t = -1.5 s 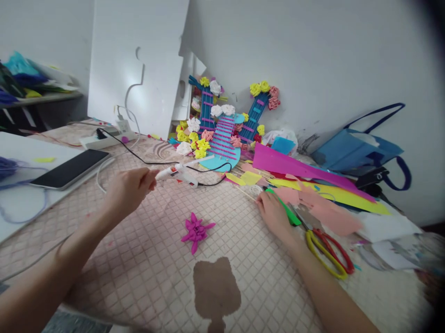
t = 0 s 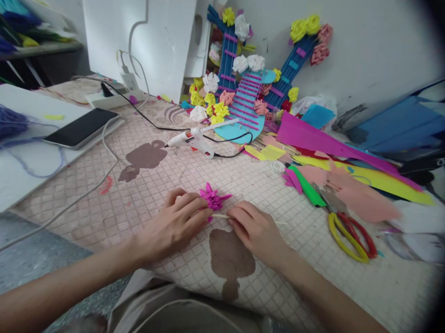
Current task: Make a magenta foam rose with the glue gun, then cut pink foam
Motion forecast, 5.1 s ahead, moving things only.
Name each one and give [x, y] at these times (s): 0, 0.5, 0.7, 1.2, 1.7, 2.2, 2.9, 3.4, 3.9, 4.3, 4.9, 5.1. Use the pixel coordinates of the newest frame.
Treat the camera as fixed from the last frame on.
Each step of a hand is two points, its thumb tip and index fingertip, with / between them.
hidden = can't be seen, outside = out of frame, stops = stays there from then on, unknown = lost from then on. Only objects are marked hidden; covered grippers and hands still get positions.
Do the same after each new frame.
right hand: [233, 220]/[227, 220] [232, 220]/[226, 221] [229, 220]/[223, 220] [228, 218]/[222, 218] [225, 219]/[221, 218] [217, 217]/[216, 222] [216, 219]/[215, 221] [216, 219]/[215, 224] [216, 218]/[218, 220] [218, 220]/[216, 225] [230, 227]/[225, 222] [237, 220]/[237, 226]

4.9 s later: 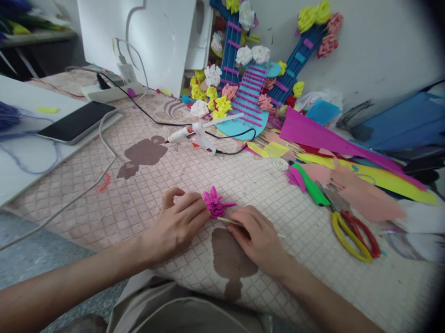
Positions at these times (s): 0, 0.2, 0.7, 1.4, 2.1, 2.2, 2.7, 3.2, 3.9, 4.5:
thin wooden stick: [247, 226] [245, 227] [245, 227] [245, 227] [297, 191] stops
white hot glue gun: [193, 135] [193, 135] [193, 135] [193, 135] [193, 135] [193, 135] [217, 127] [273, 227] [258, 229] [256, 226]
right hand: [233, 226]/[228, 221] [241, 220]/[241, 226] [238, 217]/[236, 217] [249, 230]/[246, 233] [250, 162]/[251, 170] [223, 155]/[225, 152] [216, 145]/[220, 146] [273, 234]/[268, 232] [263, 237]/[258, 234] [260, 233]/[257, 231]

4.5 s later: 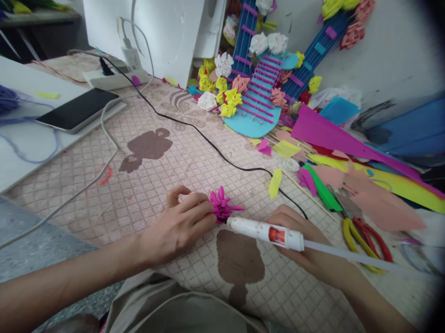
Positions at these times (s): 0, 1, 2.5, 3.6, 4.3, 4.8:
magenta foam flower: [222, 206] [222, 204] [223, 200] stops
white hot glue gun: [268, 232] [275, 231] [285, 232] [300, 218] [277, 224] [273, 232]
left hand: [211, 220]/[219, 221] [216, 215]/[214, 217] [214, 209]/[219, 183] stops
right hand: [270, 238]/[265, 236] [275, 239]/[268, 234] [280, 239]/[276, 235] [287, 226]/[290, 224] [275, 230]/[277, 233] [275, 236]/[272, 237]

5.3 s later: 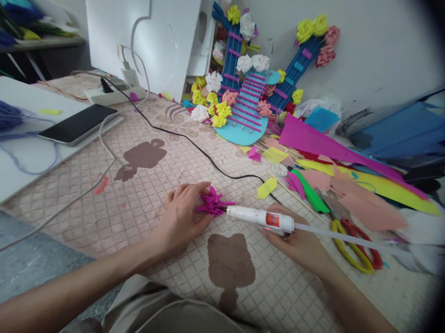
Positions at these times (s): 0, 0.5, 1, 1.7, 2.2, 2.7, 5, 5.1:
white hot glue gun: [261, 218] [255, 216] [288, 200] [264, 184] [236, 127] [189, 125] [190, 132] [190, 132]
left hand: [209, 212]/[212, 189] [210, 212]/[212, 189] [208, 212]/[212, 189] [207, 212]/[211, 187] [201, 214]/[212, 188] [201, 216]/[211, 189] [205, 209]/[208, 186] [205, 209]/[208, 186]
right hand: [264, 227]/[270, 230] [260, 224]/[264, 227] [278, 214]/[278, 210] [264, 198]/[263, 194] [232, 145]/[234, 146] [190, 140]/[189, 137] unknown

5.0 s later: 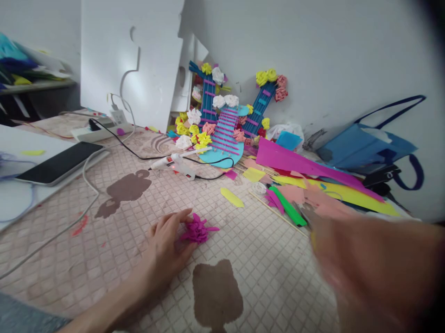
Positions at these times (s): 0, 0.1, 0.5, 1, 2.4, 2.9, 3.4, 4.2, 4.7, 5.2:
magenta foam flower: [197, 230] [198, 231] [198, 229] [196, 229] [195, 226] [196, 214] stops
yellow foam petal: [232, 197] [232, 197] [230, 194] [234, 190] [237, 213] [239, 224] [250, 189] hidden hidden hidden
green utility knife: [288, 207] [288, 207] [288, 207] [288, 207] [288, 207] [288, 207] [289, 202] [312, 198] [303, 200] [303, 203]
left hand: [190, 238]/[191, 213] [190, 238]/[192, 213] [190, 237]/[191, 213] [190, 236]/[190, 213] [190, 236]/[190, 213] [233, 221]/[235, 221] [253, 192]/[255, 194] [274, 200]/[272, 203] [278, 203]/[274, 202] [280, 205]/[278, 196]

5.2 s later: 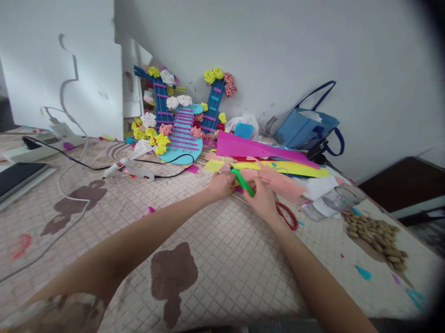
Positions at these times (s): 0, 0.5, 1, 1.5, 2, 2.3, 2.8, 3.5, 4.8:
magenta foam flower: [151, 210] [151, 210] [151, 210] [151, 210] [151, 210] [151, 223] [152, 219] [153, 219] [165, 217]
thin wooden stick: [243, 203] [243, 203] [243, 203] [243, 203] [243, 203] [243, 203] [206, 191] [187, 209] [201, 231]
green utility knife: [243, 181] [242, 183] [233, 186] [213, 188] stops
left hand: [237, 188]/[235, 181] [236, 188]/[233, 183] [185, 177]/[183, 178] [153, 190]/[153, 192] [137, 210]/[138, 210] [134, 232]/[134, 230] [144, 198]/[145, 198] [145, 217]/[148, 216] [156, 224]/[160, 220]
right hand: [247, 191]/[247, 185] [245, 193]/[245, 185] [239, 193]/[238, 192] [224, 195]/[224, 199] [201, 203]/[197, 201] [176, 218]/[169, 215] [205, 191]/[205, 193] [178, 213]/[176, 212] [189, 230]/[184, 232]

